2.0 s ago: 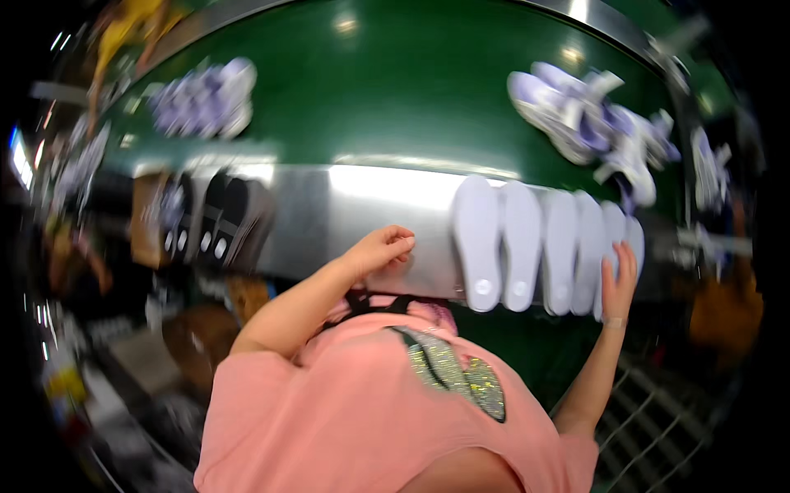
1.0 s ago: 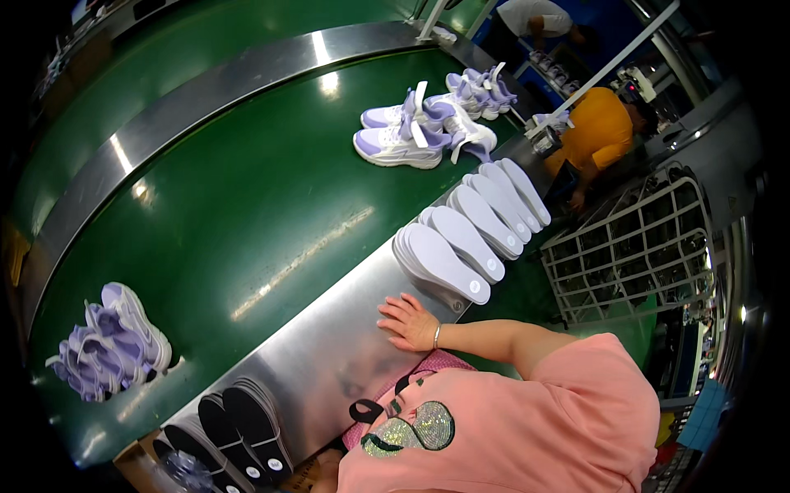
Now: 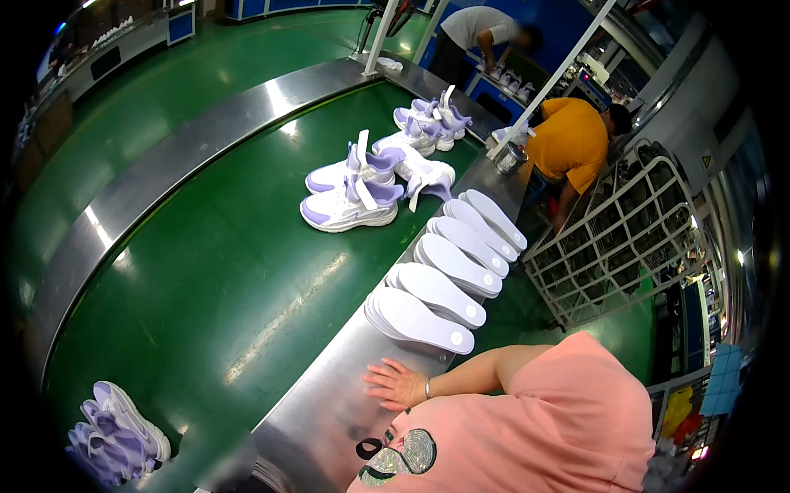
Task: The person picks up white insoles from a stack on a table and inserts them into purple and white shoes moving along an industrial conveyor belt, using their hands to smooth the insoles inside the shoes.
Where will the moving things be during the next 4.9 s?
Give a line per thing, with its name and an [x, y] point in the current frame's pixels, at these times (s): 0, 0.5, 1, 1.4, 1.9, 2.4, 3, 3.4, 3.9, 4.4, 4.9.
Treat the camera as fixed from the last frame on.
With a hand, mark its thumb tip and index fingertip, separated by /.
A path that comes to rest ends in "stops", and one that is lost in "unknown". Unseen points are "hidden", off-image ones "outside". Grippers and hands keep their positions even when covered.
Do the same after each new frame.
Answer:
purple and white sneaker: [351, 207] [351, 207] [351, 207] [351, 207] [347, 217] [312, 247] [312, 247] [310, 248] [301, 372] [336, 402] [343, 405]
purple and white sneaker: [349, 174] [349, 174] [349, 174] [349, 174] [342, 183] [309, 203] [309, 203] [297, 207] [302, 323] [365, 387] [365, 387]
purple and white sneaker: [417, 166] [417, 166] [417, 166] [417, 166] [417, 166] [402, 165] [362, 174] [359, 188] stops
left hand: [327, 463]/[318, 458] [323, 462]/[314, 457] outside [324, 435]/[312, 428] [342, 404]/[325, 395] [336, 411]/[320, 401] [342, 409]/[327, 398] [343, 398]/[328, 389] [322, 395]/[279, 391] [316, 397]/[303, 387] [319, 394]/[309, 387]
right hand: [383, 403]/[367, 390] [383, 401]/[366, 388] [380, 395]/[365, 382] [381, 334]/[373, 324] [377, 193]/[378, 178] [423, 172]/[414, 154] [356, 158]/[351, 146] [336, 226]/[328, 208] [336, 334]/[323, 320] [423, 313]/[429, 296] [440, 324]/[444, 314]

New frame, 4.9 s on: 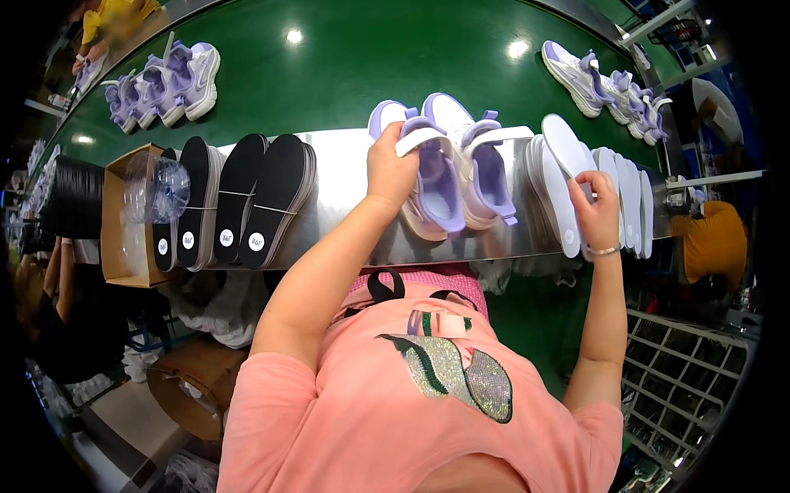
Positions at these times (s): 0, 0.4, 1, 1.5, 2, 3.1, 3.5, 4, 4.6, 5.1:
purple and white sneaker: [422, 175] [425, 163] [423, 165] [421, 165] [428, 171] [370, 158] stops
purple and white sneaker: [473, 160] [473, 160] [473, 160] [473, 160] [473, 160] [478, 174] [479, 181] [473, 183] [476, 177] [460, 180]
white insole: [573, 166] [452, 167] [451, 173] [452, 184] [453, 194] [376, 177] stops
white insole: [586, 182] [586, 182] [586, 182] [586, 182] [586, 182] [586, 186] [589, 194] [543, 232] [511, 195] [500, 196]
left hand: [419, 137]/[415, 128] [438, 159]/[426, 140] [438, 166]/[425, 139] [440, 159]/[420, 136] [435, 163]/[424, 135] [485, 161]/[477, 121] [494, 158]/[480, 146] [495, 163]/[486, 153] [488, 164]/[478, 148] [474, 156]/[458, 142]
right hand: [572, 185]/[579, 184] [456, 200]/[459, 195] [460, 203]/[458, 199] [451, 200]/[448, 196] [475, 228]/[476, 220] [585, 196]/[596, 187] [583, 205]/[598, 199] [529, 220]/[531, 231] [523, 219]/[530, 218] [492, 210]/[488, 205]

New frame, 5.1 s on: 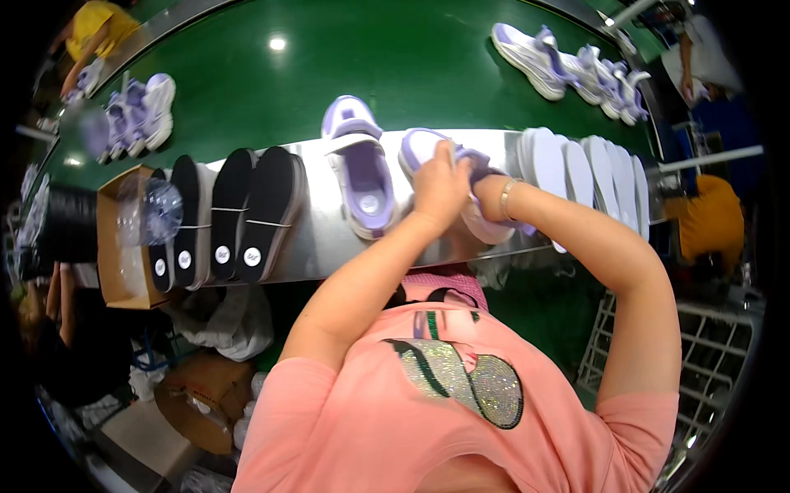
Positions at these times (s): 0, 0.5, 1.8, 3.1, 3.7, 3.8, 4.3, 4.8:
purple and white sneaker: [359, 166] [359, 166] [362, 143] [253, 62] stops
purple and white sneaker: [454, 182] [460, 184] [432, 169] [306, 61] stops
purple and white sneaker: [530, 60] [530, 60] [530, 60] [539, 84] [500, 32] [455, 61] [416, 165] [420, 167]
purple and white sneaker: [580, 74] [580, 74] [580, 74] [563, 70] [537, 18] [510, 43] [473, 163] [477, 151]
left hand: [467, 159]/[451, 145] [463, 161]/[448, 148] [418, 195]/[372, 139] [411, 180]/[411, 162] [433, 152]/[409, 134] [464, 134]/[410, 100] [420, 183]/[399, 153] [427, 157]/[411, 125]
right hand: [488, 211]/[484, 207] [502, 231]/[503, 226] [446, 230]/[450, 228] [578, 119]/[583, 106] [538, 69]/[547, 68] [521, 107]/[533, 88] [503, 213]/[510, 190] [539, 196]/[556, 192]

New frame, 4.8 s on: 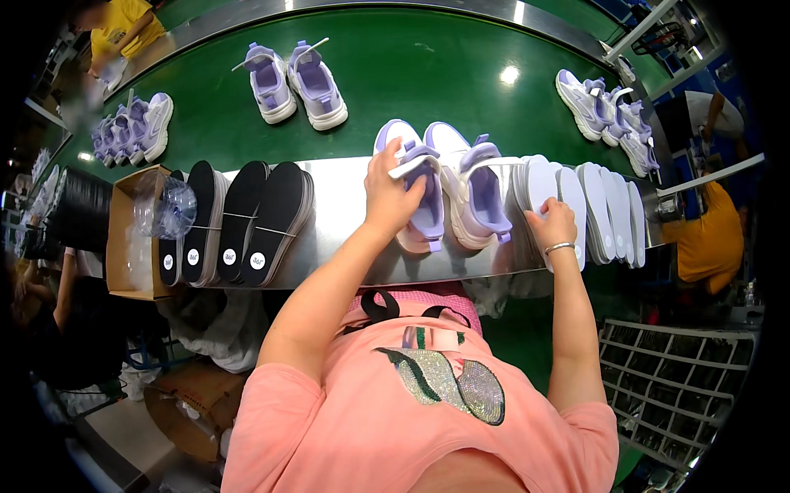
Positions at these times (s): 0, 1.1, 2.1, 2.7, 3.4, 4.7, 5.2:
purple and white sneaker: [411, 185] [394, 190] [392, 188] [397, 188] [368, 189] [356, 184] [356, 184]
purple and white sneaker: [469, 185] [469, 185] [469, 185] [469, 185] [469, 185] [456, 202] [450, 202]
white insole: [543, 195] [438, 202] hidden hidden [374, 211] [357, 200] [357, 200]
white insole: [573, 210] [573, 210] [573, 210] [573, 210] [573, 210] [523, 251] [485, 215]
left hand: [419, 178]/[405, 148] [411, 174]/[403, 161] [406, 188]/[398, 165] [406, 186]/[399, 159] [355, 171]/[352, 147] [461, 178]/[448, 164] [455, 181]/[442, 166]
right hand: [529, 216]/[546, 212] [444, 229]/[452, 210] [418, 218]/[419, 214] [429, 225]/[427, 219] [449, 238]/[449, 216] [504, 236]/[509, 244] [509, 247]/[517, 241]

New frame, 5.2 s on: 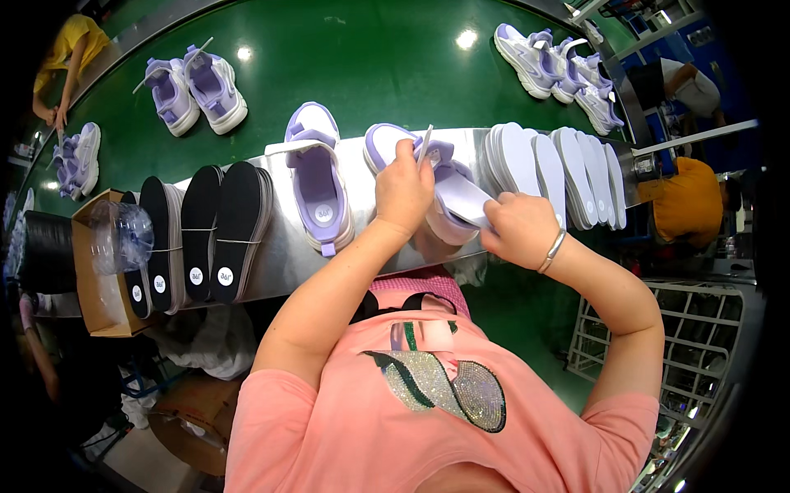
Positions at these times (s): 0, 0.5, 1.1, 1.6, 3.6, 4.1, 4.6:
purple and white sneaker: [422, 185] [424, 182] [435, 177] [426, 182] [271, 64] stops
left hand: [426, 162]/[411, 146] [429, 162]/[416, 148] [439, 157]/[426, 144] [423, 163]/[414, 154] [354, 180]/[349, 157] [349, 182]/[346, 162] [352, 183]/[351, 164]
right hand: [492, 229]/[500, 222] [446, 207]/[448, 206] [469, 205]/[468, 199] [450, 232]/[463, 226] unknown

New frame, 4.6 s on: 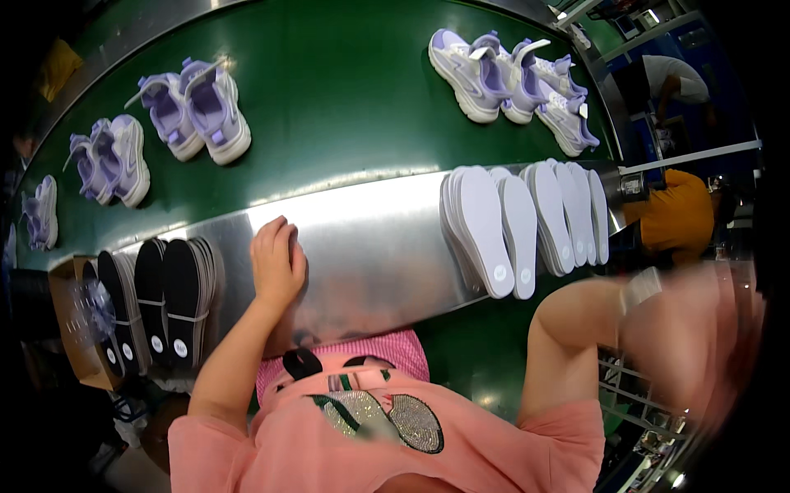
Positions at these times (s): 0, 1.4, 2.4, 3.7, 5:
purple and white sneaker: [467, 75] [315, 239] [328, 213] [308, 227] [310, 236]
purple and white sneaker: [511, 80] [373, 232] [380, 223] stops
white insole: [553, 218] [553, 218] [556, 181] [317, 256] [322, 271]
left hand: [293, 248]/[289, 228] [298, 233]/[292, 214] [323, 225]/[302, 207] [286, 254]/[272, 232] [286, 249]/[272, 230]

